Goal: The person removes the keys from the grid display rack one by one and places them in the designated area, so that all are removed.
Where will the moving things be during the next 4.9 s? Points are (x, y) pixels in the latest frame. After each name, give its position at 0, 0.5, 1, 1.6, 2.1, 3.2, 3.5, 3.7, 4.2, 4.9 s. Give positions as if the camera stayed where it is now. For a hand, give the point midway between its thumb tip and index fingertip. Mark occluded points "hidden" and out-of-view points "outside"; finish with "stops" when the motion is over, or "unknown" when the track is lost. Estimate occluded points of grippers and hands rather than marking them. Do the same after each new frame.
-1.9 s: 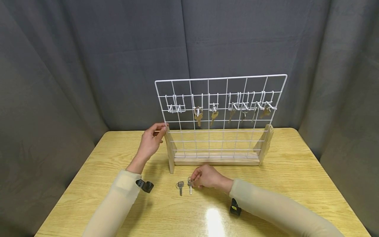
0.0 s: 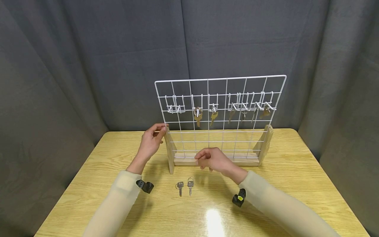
right hand: (196, 158) (196, 153) (197, 147) (198, 140) (199, 137) (202, 124) (201, 121) (200, 121) (198, 120) (197, 120)

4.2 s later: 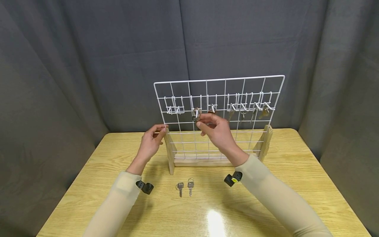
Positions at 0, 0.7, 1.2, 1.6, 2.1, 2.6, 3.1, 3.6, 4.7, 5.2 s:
silver key with large ring: (195, 118) (195, 118) (196, 119) (195, 121) (196, 124) (196, 126) (196, 128) (195, 131) (195, 142) (196, 147)
right hand: (198, 121) (196, 120) (197, 121) (197, 121) (198, 123) (198, 125) (198, 127) (197, 129) (197, 138) (197, 144)

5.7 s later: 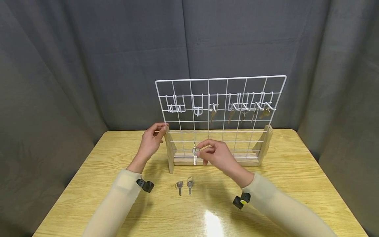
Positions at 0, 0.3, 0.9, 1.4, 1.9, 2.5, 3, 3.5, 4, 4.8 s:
silver key with large ring: (195, 153) (196, 157) (197, 166) (199, 172) (199, 179) (200, 184) stops
right hand: (196, 149) (197, 153) (200, 161) (202, 167) (201, 173) (202, 177) (202, 179) (202, 179) (204, 174) (205, 166)

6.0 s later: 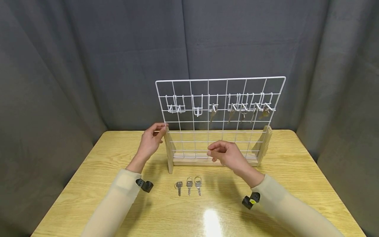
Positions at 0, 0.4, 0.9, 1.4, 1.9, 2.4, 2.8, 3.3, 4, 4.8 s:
right hand: (207, 149) (208, 144) (210, 136) (210, 129) (212, 123) (212, 118) (212, 118) (212, 115) (212, 117) (213, 121)

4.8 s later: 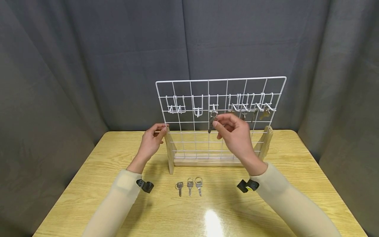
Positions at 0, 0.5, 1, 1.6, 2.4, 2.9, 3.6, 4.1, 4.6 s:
shiny silver key with ring: (212, 122) (210, 125) (208, 134) (209, 144) (210, 156) (209, 164) (210, 174) (209, 182) (210, 185)
right hand: (213, 121) (211, 123) (209, 131) (210, 140) (211, 151) (211, 159) (211, 168) (210, 175) (211, 178)

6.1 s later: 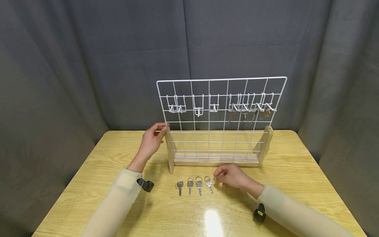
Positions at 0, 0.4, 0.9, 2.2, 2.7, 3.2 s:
right hand: (214, 175) (215, 170) (217, 163) (222, 145) (226, 138) (227, 129)

